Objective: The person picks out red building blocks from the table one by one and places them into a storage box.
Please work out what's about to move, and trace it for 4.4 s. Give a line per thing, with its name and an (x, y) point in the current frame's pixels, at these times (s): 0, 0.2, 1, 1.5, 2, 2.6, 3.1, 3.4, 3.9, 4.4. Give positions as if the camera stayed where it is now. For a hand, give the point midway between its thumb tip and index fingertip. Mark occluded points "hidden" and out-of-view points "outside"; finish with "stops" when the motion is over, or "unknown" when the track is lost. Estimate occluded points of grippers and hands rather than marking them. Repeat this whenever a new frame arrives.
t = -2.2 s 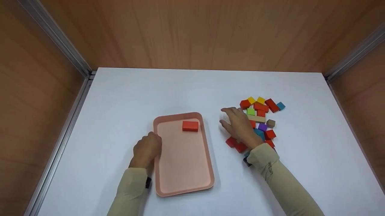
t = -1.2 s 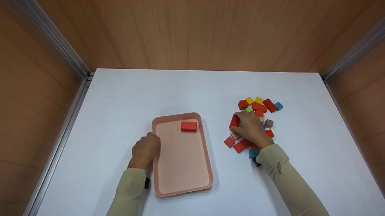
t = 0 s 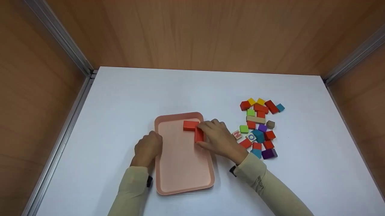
red cube block: (269, 136) (269, 136) (269, 136) (269, 136) (269, 136) (270, 135) (271, 133) (259, 133) (224, 140) (203, 152)
right hand: (193, 135) (192, 140) (194, 142) (222, 132) (264, 130) (264, 133) (266, 132) (256, 132) (220, 140) (199, 153)

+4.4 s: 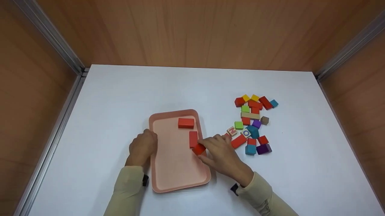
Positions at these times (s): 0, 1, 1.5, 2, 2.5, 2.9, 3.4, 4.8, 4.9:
red cube block: (199, 149) (196, 157) stops
red rectangular block: (239, 141) (239, 141) (239, 141) (239, 141) (237, 142) (236, 143) (221, 148) (193, 172) (193, 171)
right hand: (195, 149) (194, 153) (224, 138) (237, 138) (234, 142) (232, 141) (216, 147) (188, 172) (187, 172)

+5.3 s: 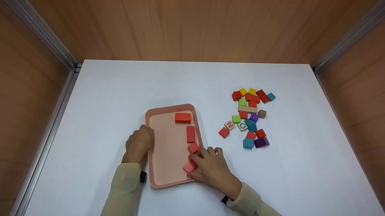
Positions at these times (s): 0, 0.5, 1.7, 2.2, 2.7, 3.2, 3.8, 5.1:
red cube block: (224, 132) (224, 132) (224, 131) (216, 126) (190, 129) (182, 145) stops
right hand: (185, 167) (202, 143) (220, 131) (213, 127) (188, 130) (179, 145) (179, 149) (255, 125)

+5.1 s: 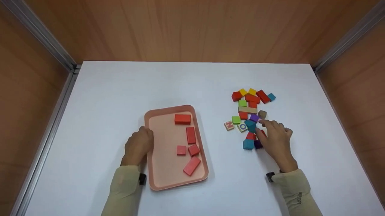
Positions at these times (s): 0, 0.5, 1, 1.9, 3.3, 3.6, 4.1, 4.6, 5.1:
red cube block: (263, 133) (263, 133) (261, 133) (215, 137) (176, 164) (177, 164) stops
right hand: (255, 126) (257, 132) (257, 131) (209, 136) (173, 166) (173, 163) (200, 140) (239, 133) (251, 135)

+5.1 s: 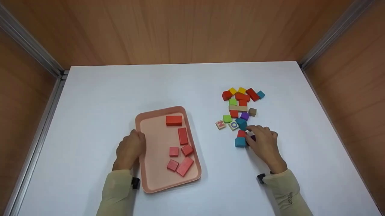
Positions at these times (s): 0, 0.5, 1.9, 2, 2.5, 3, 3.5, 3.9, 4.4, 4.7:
red cube block: (242, 134) (242, 134) (179, 130) (177, 131) (172, 139) stops
right hand: (242, 133) (241, 135) (179, 130) (177, 132) (172, 141) (172, 143) (176, 133) (189, 119) (210, 105) (219, 101)

